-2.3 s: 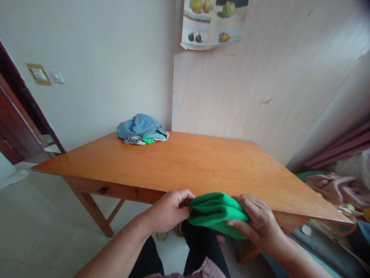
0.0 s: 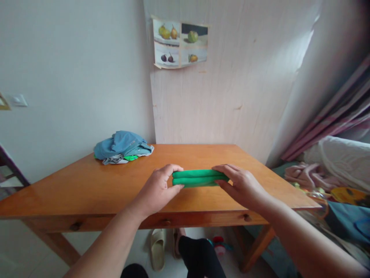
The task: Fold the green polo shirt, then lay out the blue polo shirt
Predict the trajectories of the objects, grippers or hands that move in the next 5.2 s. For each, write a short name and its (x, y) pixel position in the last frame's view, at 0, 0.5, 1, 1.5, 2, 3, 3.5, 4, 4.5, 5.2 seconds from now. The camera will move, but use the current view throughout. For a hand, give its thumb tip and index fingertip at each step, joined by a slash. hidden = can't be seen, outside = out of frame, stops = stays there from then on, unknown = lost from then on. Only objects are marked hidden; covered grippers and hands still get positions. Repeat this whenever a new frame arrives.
green polo shirt: (200, 178) (198, 188) (201, 188) (198, 190) stops
left hand: (182, 185)/(184, 174) (184, 204)/(185, 194) (194, 179)/(190, 172) (194, 184)/(189, 174) (195, 185)/(189, 175) (195, 185)/(189, 175) (173, 172)/(176, 168) (169, 172)/(173, 169) (180, 183)/(184, 178) (178, 180)/(183, 178)
right hand: (218, 183)/(212, 173) (218, 203)/(212, 192) (228, 172)/(223, 174) (196, 180)/(198, 172) (196, 182)/(198, 175) (197, 183)/(198, 175) (198, 183)/(199, 176) (184, 184)/(185, 174) (186, 186)/(186, 175) (187, 189)/(183, 175)

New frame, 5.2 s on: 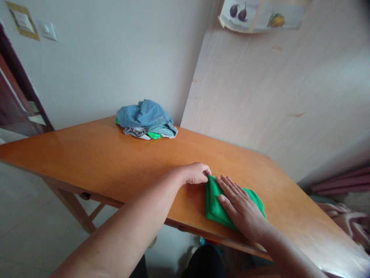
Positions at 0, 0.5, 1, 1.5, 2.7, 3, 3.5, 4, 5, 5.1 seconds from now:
green polo shirt: (232, 204) (233, 204) (231, 204) (231, 205) (233, 204) (237, 205) (242, 208) (238, 209) (242, 208) (241, 208)
left hand: (205, 181)/(211, 180) (207, 179)/(210, 179) (208, 182)/(210, 179) (206, 181)/(210, 180) (205, 175)/(208, 175) (206, 170)/(207, 173) (243, 195)/(232, 182) (239, 207)/(237, 186) (240, 208)/(229, 185) (239, 207)/(229, 184)
right hand: (220, 200)/(217, 179) (216, 210)/(214, 181) (225, 213)/(222, 201) (232, 208)/(224, 197) (213, 209)/(210, 184) (210, 205)/(210, 182) (265, 180)/(250, 175) (239, 197)/(237, 184) (288, 209)/(275, 198) (296, 218)/(280, 205)

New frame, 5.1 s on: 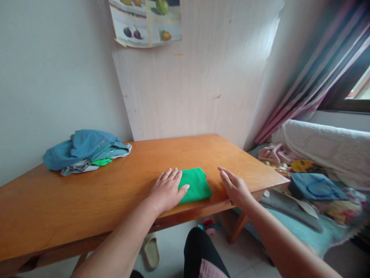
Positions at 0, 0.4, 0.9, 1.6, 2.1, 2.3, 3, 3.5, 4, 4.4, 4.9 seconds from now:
green polo shirt: (188, 186) (185, 186) (187, 186) (186, 183) (183, 184) (183, 184) (185, 184) (169, 187) (168, 189) (168, 188) (164, 190)
left hand: (188, 186)/(182, 173) (169, 164)/(167, 158) (189, 197)/(184, 179) (166, 176)/(169, 168) (159, 185)/(162, 177) (175, 193)/(175, 177) (179, 170)/(175, 175) (140, 175)/(139, 178) (144, 177)/(146, 173) (161, 187)/(159, 174) (125, 185)/(131, 179)
right hand: (221, 173)/(217, 168) (227, 182)/(222, 175) (222, 194)/(216, 186) (188, 188)/(182, 177) (188, 189)/(185, 174) (194, 187)/(192, 173) (199, 198)/(195, 192) (197, 192)/(189, 182) (185, 177)/(180, 174) (171, 188)/(172, 179) (169, 189)/(168, 178)

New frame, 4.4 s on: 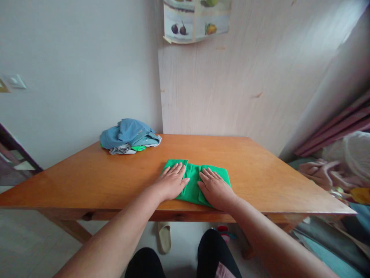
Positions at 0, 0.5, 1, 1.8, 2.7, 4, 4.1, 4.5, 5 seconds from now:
left hand: (189, 181)/(187, 168) (160, 171)/(164, 168) (164, 195)/(168, 181) (156, 193)/(162, 189) (162, 188)/(162, 190) (154, 189)/(161, 188) (153, 188)/(160, 188) (161, 171)/(166, 171) (190, 175)/(190, 166)
right hand: (199, 184)/(199, 175) (197, 185)/(195, 174) (184, 183)/(175, 182) (186, 193)/(179, 195) (178, 200)/(172, 194) (173, 209)/(162, 197) (173, 210)/(162, 197) (186, 193)/(180, 182) (205, 174)/(202, 168)

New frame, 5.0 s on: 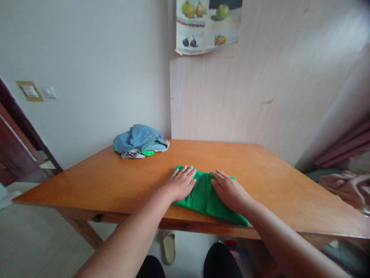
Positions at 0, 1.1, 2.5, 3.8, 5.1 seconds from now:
green polo shirt: (207, 194) (204, 194) (206, 192) (209, 195) (189, 190)
left hand: (197, 181)/(198, 172) (202, 187)/(197, 172) (204, 183)/(198, 173) (199, 201)/(194, 183) (185, 211)/(185, 191)
right hand: (213, 181)/(210, 175) (204, 191)/(208, 178) (239, 190)/(237, 186) (250, 207)/(258, 210) (192, 196)/(189, 192)

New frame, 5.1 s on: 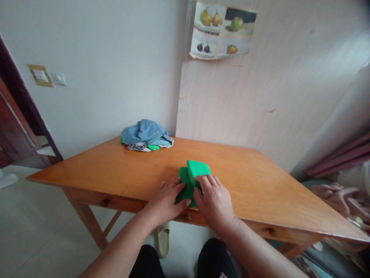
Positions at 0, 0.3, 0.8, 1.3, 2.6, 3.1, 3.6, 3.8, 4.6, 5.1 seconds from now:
green polo shirt: (194, 182) (195, 181) (199, 180) (202, 179) (202, 181) (202, 179) (201, 180) stops
left hand: (189, 201)/(189, 184) (190, 203)/(192, 187) (195, 207)/(193, 197) (199, 207)/(199, 199) (199, 195)/(207, 189) (202, 197)/(209, 191) (176, 175)/(177, 172) (178, 176)/(175, 178) (203, 167)/(204, 162) (201, 168)/(200, 163)
right hand: (198, 188)/(195, 184) (186, 197)/(183, 194) (203, 198)/(194, 193) (214, 204)/(204, 199) (226, 187)/(222, 188) (218, 177)/(212, 168) (200, 199)/(201, 177) (203, 196)/(200, 178) (201, 203)/(196, 185) (203, 204)/(200, 183)

